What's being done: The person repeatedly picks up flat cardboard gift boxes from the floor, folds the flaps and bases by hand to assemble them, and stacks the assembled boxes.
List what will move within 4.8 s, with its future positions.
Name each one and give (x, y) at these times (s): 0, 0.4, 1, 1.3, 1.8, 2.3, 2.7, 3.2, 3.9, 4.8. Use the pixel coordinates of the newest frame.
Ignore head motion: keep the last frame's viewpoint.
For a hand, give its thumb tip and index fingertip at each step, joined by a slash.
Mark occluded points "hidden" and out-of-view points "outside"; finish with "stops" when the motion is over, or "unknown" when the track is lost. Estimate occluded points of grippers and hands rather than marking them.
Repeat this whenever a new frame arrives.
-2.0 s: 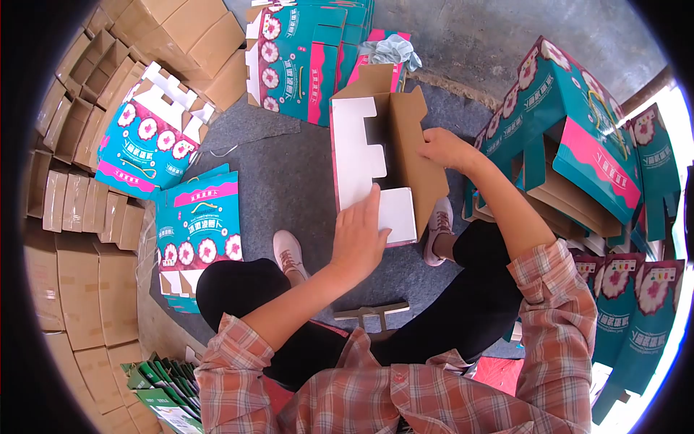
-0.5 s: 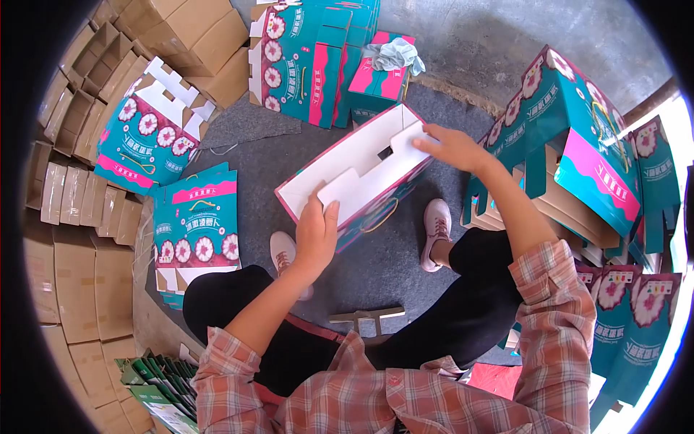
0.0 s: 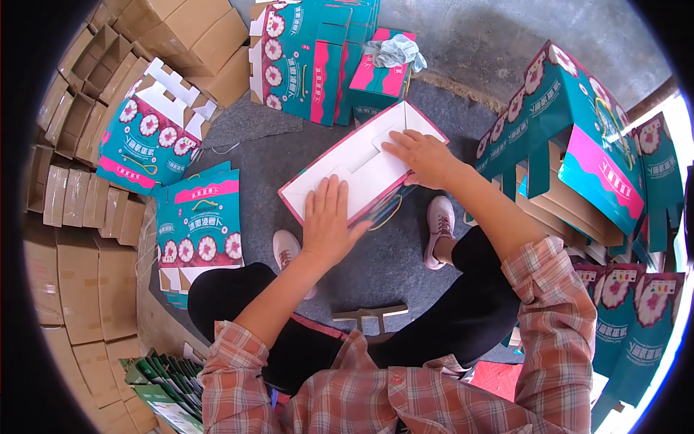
teal and pink gift box: (363, 168) (364, 169) (365, 169) (360, 177) (385, 201) (372, 161) (356, 137) (371, 171) (370, 192) (383, 196)
left hand: (357, 213)/(340, 180) (360, 216)/(346, 185) (359, 218)/(346, 185) (280, 178)/(282, 179) (300, 191)/(320, 203) (297, 236)/(291, 195) (252, 197)/(291, 195) (274, 213)/(291, 209) (329, 205)/(316, 195) (312, 286)/(321, 249)
right hand: (409, 176)/(387, 143) (408, 180)/(391, 157) (403, 182)/(397, 154) (412, 128)/(423, 105) (455, 111)/(446, 147) (472, 122)/(456, 151) (481, 101)/(459, 106) (452, 130)/(435, 143) (410, 170)/(418, 158) (465, 145)/(466, 137)

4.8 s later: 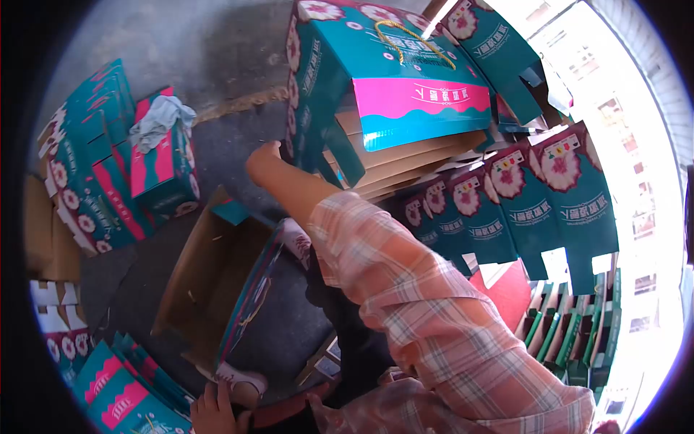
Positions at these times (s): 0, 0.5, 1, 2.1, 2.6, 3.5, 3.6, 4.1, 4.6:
stack of assembled teal gift boxes: (374, 98) (370, 121) (376, 132) (400, 110) (411, 112) (408, 139) stops
left hand: (244, 413)/(222, 384) (232, 406)/(217, 369) (234, 393)/(218, 356) (214, 344)/(198, 312) (224, 344)/(210, 316) (221, 367)/(204, 344) (222, 371)/(209, 351) (237, 366)/(220, 350) (192, 363)/(169, 356)
right hand: (261, 175)/(259, 164) (289, 172)/(287, 166) (307, 175)/(305, 167) (358, 151)/(358, 148) (372, 151)/(371, 145) (432, 223)/(429, 229) (434, 221)/(430, 229) (446, 218)/(444, 224) (444, 220)/(444, 221)

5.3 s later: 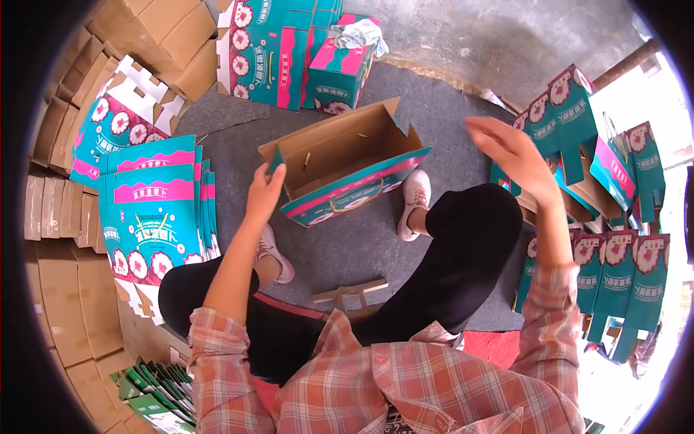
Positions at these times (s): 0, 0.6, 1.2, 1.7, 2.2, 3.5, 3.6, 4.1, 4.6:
teal and pink gift box: (345, 165) (345, 170) (344, 193) (348, 193) (357, 193) (346, 199) (347, 201) (347, 203) (353, 200)
left hand: (280, 164)/(268, 165) (281, 187)/(275, 174) (301, 212)/(296, 211) (304, 218)/(298, 210) (299, 215)/(291, 210) (269, 225)/(266, 228) (273, 222)/(269, 223) (303, 227)/(274, 197) (306, 233)/(272, 194)
right hand: (479, 135)/(469, 120) (412, 141)/(403, 127) (393, 167)/(392, 163) (389, 160)/(393, 143) (391, 145)/(394, 149) (369, 186)/(368, 149) (372, 186)/(370, 148) (374, 189)/(365, 151) (407, 143)/(423, 140)

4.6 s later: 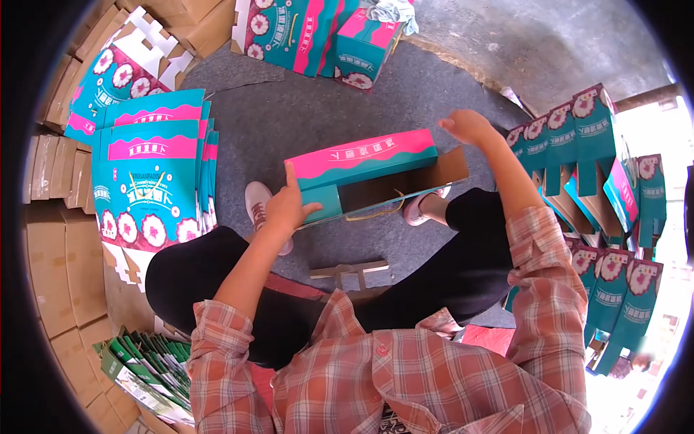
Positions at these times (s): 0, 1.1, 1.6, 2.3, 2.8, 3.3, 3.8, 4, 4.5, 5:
teal and pink gift box: (369, 177) (364, 177) (374, 163) (448, 152) (472, 125) (640, 143) (644, 154) (642, 148) (629, 117) (641, 145)
left hand: (318, 206)/(285, 161) (318, 204)/(285, 159) (328, 169)/(308, 163) (419, 164)/(403, 150) (420, 127)/(406, 132) (627, 135)/(615, 96) (628, 179)/(629, 141) (596, 165)/(607, 130) (169, 194)/(149, 167) (186, 269)/(173, 267)
right hand: (435, 127)/(450, 126) (419, 175)/(434, 161) (435, 158)/(442, 148) (501, 173)/(492, 179) (524, 106)/(536, 106) (670, 203)/(672, 207) (650, 170)/(672, 167) (644, 152)/(665, 148) (652, 153)/(664, 159) (517, 163)/(518, 141)

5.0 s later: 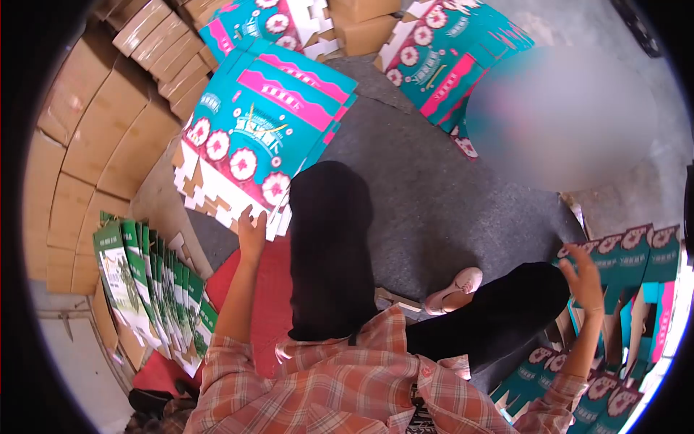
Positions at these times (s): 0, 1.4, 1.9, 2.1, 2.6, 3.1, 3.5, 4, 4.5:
teal and pink gift box: (252, 136) (249, 125) (275, 98) (338, 136) (392, 174) (429, 218) (434, 223) (448, 212) (452, 214)
left hand: (263, 211)/(249, 203) (239, 174)/(238, 168) (317, 115)/(312, 102) (403, 185)/(399, 165) (451, 260)/(451, 243) (446, 278)/(449, 264) (457, 266)/(460, 252) (462, 227)/(444, 210) (431, 228)/(431, 187)
right hand: (569, 255)/(575, 241) (538, 243)/(534, 243) (539, 254)/(545, 235) (603, 313)/(632, 264) unknown

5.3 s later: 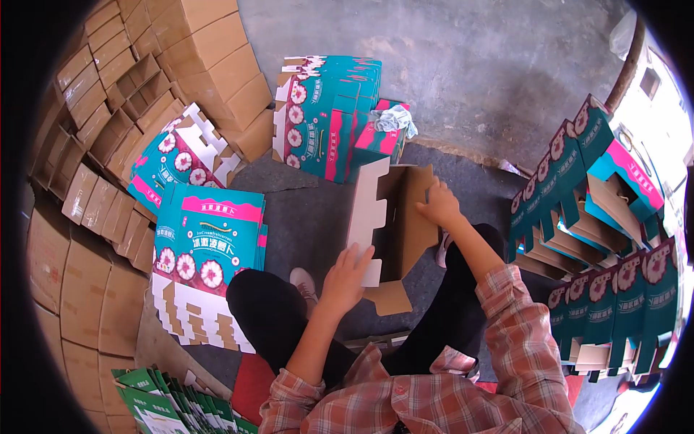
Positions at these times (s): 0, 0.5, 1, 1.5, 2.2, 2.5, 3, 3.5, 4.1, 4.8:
teal and pink gift box: (393, 228) (386, 227) (388, 221) (388, 224) (384, 224) (368, 230) (362, 230) (360, 231) (365, 232) (373, 255)
left hand: (358, 280)/(371, 248) (377, 283)/(370, 245) (377, 273)/(372, 249) (368, 291)/(359, 266) (403, 272)/(396, 251) (360, 283)/(359, 269) (362, 268)/(348, 247) (361, 267)/(350, 251) (359, 268)/(344, 247) (311, 266)/(325, 264)
right hand: (420, 199)/(431, 185) (403, 158)/(412, 159) (394, 156)/(404, 154) (396, 186)/(403, 173) (401, 189)/(410, 179) (412, 193)/(424, 204) (390, 236)/(374, 211) (391, 238)/(378, 223) (386, 229)/(384, 215) (410, 186)/(411, 207)

